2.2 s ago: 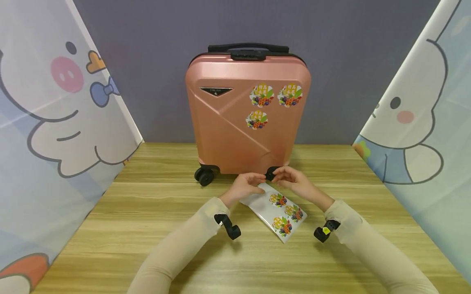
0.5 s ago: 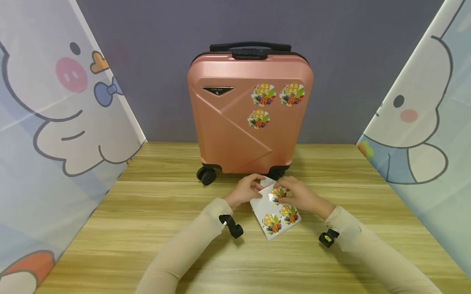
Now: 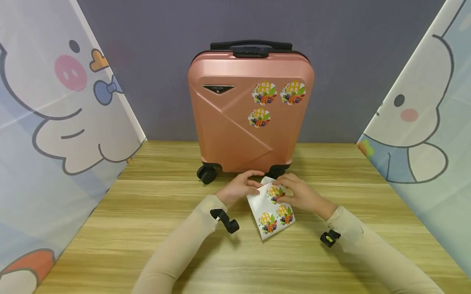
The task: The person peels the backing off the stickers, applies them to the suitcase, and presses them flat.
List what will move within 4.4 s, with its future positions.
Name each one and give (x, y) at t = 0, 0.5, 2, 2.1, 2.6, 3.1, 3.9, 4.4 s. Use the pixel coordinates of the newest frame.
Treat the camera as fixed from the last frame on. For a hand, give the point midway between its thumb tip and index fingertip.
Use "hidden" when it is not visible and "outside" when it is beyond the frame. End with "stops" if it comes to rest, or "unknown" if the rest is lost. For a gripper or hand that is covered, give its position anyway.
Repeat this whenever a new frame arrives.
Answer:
white sticker backing sheet: (271, 207) (270, 209) (266, 210) (266, 210) (265, 204) (264, 203) (263, 201) (262, 199)
right hand: (276, 196) (273, 197) (272, 197) (272, 196) (272, 192) (273, 191) (277, 188) (279, 187)

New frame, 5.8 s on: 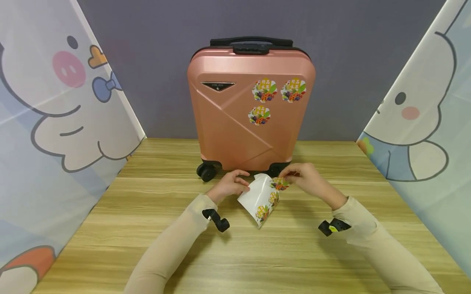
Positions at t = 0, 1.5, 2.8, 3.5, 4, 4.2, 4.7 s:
round fruit sticker: (279, 183) (273, 181) (277, 157) (278, 143) (279, 138) (281, 135) (283, 128)
left hand: (250, 184) (264, 182) (269, 158) (269, 144) (270, 140) (270, 138) (272, 133)
right hand: (284, 180) (280, 175) (285, 150) (287, 134) (293, 123) (296, 121) (301, 115)

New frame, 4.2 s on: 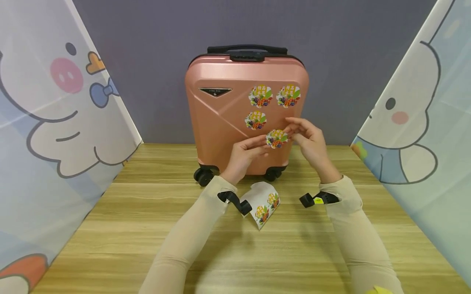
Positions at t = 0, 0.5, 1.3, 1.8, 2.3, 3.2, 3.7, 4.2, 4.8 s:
round fruit sticker: (277, 139) (279, 133) (281, 126) stops
left hand: (266, 142) (268, 137) (272, 132) (274, 130) (273, 131) (272, 130) (263, 131) (258, 132) (258, 135)
right hand: (291, 125) (296, 119) (298, 112) (296, 113) (300, 113) (288, 113) (289, 112) (282, 118) (282, 127)

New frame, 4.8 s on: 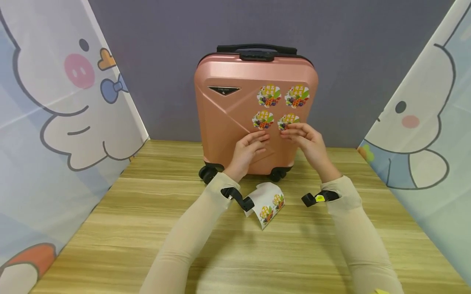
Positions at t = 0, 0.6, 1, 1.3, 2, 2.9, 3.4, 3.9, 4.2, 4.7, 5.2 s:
white sticker backing sheet: (265, 203) (265, 203) (265, 203) (265, 203) (266, 202) (268, 206) (271, 206) (272, 202) (273, 201) (274, 203) (274, 207)
round fruit sticker: (266, 214) (266, 214) (266, 214) (266, 214) (267, 212) (263, 200) (266, 200) stops
left hand: (265, 135) (270, 147) (270, 163) (268, 179) (261, 209) (257, 199) (261, 195) (263, 193) (261, 191) (259, 188) (259, 187)
right hand: (290, 128) (297, 138) (292, 153) (286, 170) (278, 193) (268, 199) (266, 195) (266, 195) (268, 196) (269, 194) (272, 193)

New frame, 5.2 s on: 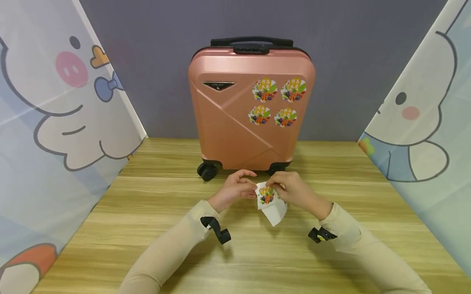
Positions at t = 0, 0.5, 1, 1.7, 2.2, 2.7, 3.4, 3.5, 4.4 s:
round fruit sticker: (266, 194) (267, 196) (268, 196) (270, 196) (270, 194) (268, 192) (265, 184) (264, 184) (258, 179)
left hand: (257, 183) (256, 184) (253, 185) (251, 188) (252, 195) (252, 198) (255, 189) (255, 188) (250, 182)
right hand: (270, 189) (270, 189) (271, 190) (272, 190) (272, 188) (272, 184) (269, 177) (268, 177) (263, 171)

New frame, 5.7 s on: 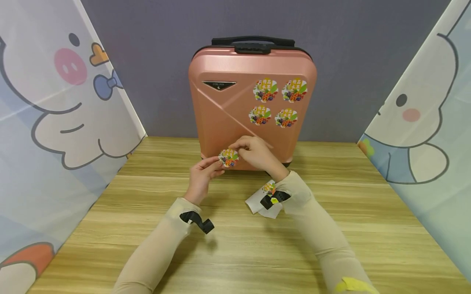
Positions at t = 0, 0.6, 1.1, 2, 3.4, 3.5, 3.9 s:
round fruit sticker: (229, 158) (218, 147) (212, 138) (208, 125) stops
left hand: (219, 161) (207, 150) (200, 140) (195, 132) (198, 133) (198, 133) (186, 134)
right hand: (233, 149) (223, 138) (217, 127) (217, 126) (215, 123) stops

